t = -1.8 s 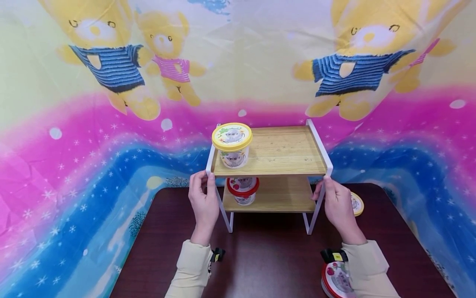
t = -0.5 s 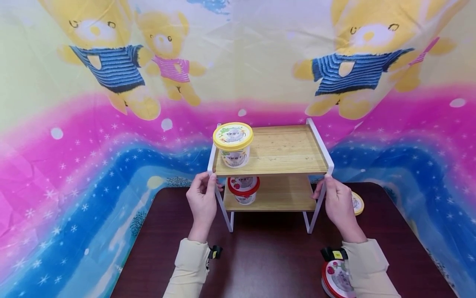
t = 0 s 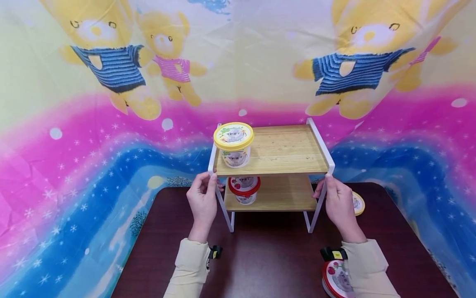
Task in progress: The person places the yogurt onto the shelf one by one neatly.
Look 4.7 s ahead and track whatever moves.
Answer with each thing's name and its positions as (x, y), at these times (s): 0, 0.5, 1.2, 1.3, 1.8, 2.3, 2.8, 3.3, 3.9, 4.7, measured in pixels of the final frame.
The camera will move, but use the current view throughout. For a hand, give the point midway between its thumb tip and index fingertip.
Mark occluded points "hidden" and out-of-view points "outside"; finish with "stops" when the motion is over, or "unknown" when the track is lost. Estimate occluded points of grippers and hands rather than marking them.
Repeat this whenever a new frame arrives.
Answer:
right hand: (326, 184) (324, 182) (324, 186) (325, 186) (326, 190) (327, 195) (329, 199) (333, 202) (339, 209) (340, 227)

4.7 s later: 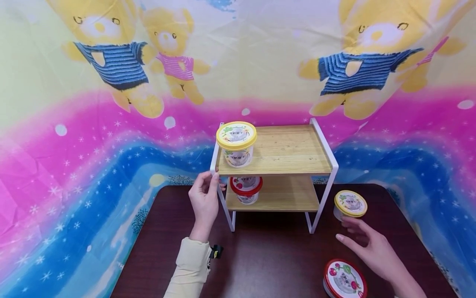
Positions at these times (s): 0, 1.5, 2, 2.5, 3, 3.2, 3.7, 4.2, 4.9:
yogurt cup with red lid: (344, 281) (344, 281) (338, 279) (338, 279) (338, 278) (338, 276) (334, 271) (327, 261) (324, 251)
right hand: (342, 228) (335, 271) (337, 275) (337, 277) (337, 277) (338, 275) (337, 268) (331, 256) (326, 246)

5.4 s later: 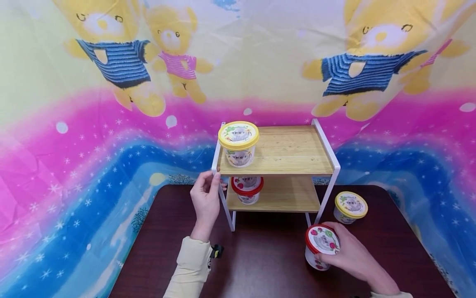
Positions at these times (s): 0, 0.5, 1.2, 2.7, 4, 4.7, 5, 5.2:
yogurt cup with red lid: (322, 246) (318, 239) (312, 235) (307, 226) (304, 215) (302, 209) (298, 207) (297, 206)
right hand: (322, 240) (319, 233) (314, 230) (308, 223) (308, 212) (306, 207) (303, 205) (301, 204)

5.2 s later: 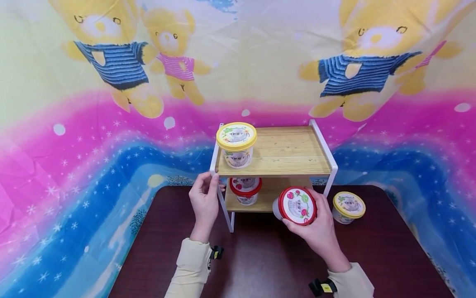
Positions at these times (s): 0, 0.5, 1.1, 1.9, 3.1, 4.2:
yogurt cup with red lid: (295, 206) (291, 202) (289, 196) (289, 190) stops
right hand: (299, 204) (295, 201) (292, 194) (292, 183) (293, 176) (291, 175)

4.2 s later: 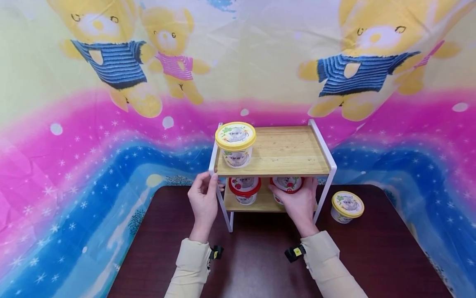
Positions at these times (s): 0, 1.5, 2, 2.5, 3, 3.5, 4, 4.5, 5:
right hand: (290, 175) (296, 179) (295, 185) (300, 193) (308, 194) (317, 197) (327, 198) (336, 196) (346, 194)

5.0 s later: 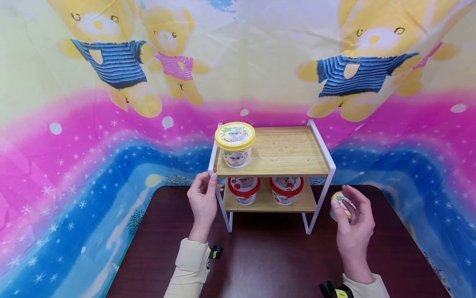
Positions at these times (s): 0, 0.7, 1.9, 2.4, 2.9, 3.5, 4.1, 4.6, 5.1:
right hand: (345, 194) (349, 194) (354, 199) (356, 202) (357, 205) (357, 208) (359, 205) (358, 204) (357, 201)

